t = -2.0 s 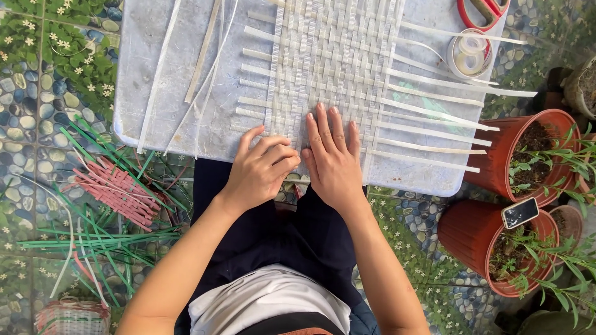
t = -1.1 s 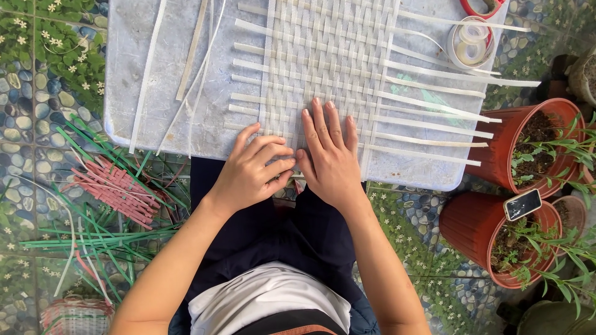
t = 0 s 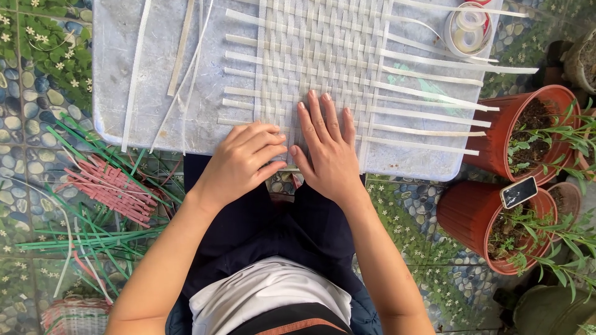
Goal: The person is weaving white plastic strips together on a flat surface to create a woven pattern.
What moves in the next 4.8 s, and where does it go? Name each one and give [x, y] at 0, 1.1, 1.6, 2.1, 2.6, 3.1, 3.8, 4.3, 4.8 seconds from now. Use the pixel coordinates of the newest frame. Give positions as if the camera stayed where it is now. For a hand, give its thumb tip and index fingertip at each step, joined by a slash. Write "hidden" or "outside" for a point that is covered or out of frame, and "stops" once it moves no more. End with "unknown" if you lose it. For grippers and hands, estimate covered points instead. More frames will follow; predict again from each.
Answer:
left hand: [287, 163]/[286, 147] [285, 160]/[286, 159] [285, 162]/[288, 158] [281, 159]/[290, 158] [283, 164]/[289, 160] [282, 161]/[290, 159] [285, 166]/[288, 164] [287, 165]/[288, 165] [284, 165]/[285, 156]

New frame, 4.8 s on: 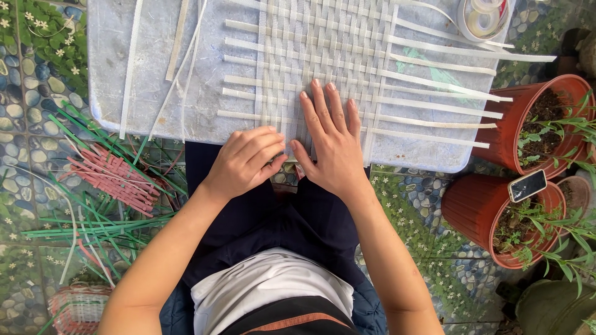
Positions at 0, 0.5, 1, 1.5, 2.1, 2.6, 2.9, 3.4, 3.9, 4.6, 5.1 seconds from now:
left hand: [286, 153]/[287, 144] [279, 151]/[284, 137] [278, 146]/[286, 140] [272, 146]/[287, 145] [280, 150]/[284, 149] [279, 152]/[285, 144] [281, 149]/[285, 147] [276, 152]/[284, 151] [278, 157]/[283, 149] [276, 148]/[280, 129] [274, 143]/[276, 133]

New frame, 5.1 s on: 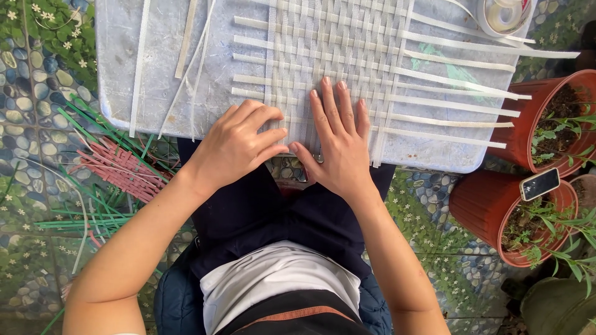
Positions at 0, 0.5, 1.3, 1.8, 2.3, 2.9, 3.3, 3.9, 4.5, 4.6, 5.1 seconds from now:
left hand: [285, 143]/[287, 132] [284, 142]/[285, 129] [281, 142]/[289, 134] [286, 145]/[284, 138] [287, 147]/[284, 143] [291, 151]/[287, 144] [286, 151]/[287, 148] [284, 155]/[286, 153] stops

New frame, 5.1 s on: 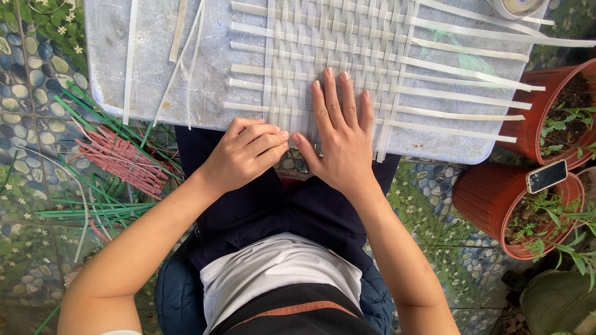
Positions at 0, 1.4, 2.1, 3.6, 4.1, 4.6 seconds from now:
woven mat of white plastic strips: [339, 31] [343, 21] [344, 16] [344, 27] stops
left hand: [285, 146]/[285, 146] [283, 140]/[284, 130] [289, 128]/[284, 122] [273, 128]/[277, 133] stops
right hand: [291, 136]/[314, 84] [281, 155]/[313, 83] [296, 109]/[301, 66] stops

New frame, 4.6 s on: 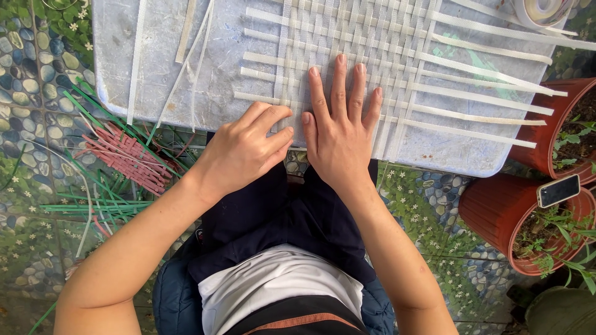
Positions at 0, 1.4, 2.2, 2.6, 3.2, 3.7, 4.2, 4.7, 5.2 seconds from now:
left hand: [284, 134]/[282, 137] [286, 127]/[275, 141] [277, 133]/[269, 142] [282, 138]/[274, 138] [279, 132]/[282, 114] [274, 126]/[274, 123] [275, 130]/[271, 141] [273, 130]/[264, 141] [277, 144]/[286, 121]
right hand: [307, 112]/[313, 72] [292, 117]/[312, 70] [291, 118]/[312, 71] [291, 117]/[312, 71] [285, 119]/[311, 71] stops

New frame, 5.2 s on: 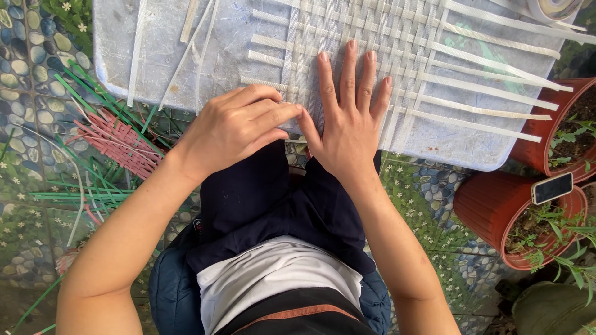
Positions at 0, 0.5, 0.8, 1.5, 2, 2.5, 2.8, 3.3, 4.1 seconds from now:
woven mat of white plastic strips: [366, 20] [367, 20] [365, 20] [367, 20] [366, 20] [367, 20] [371, 20] [374, 17] [377, 9]
left hand: [287, 131]/[297, 107] [278, 125]/[291, 92] [273, 121]/[288, 92] [283, 115]/[281, 114] [280, 127]/[278, 117] [282, 123]/[281, 113] [281, 66]/[279, 29] [290, 36]/outside outside

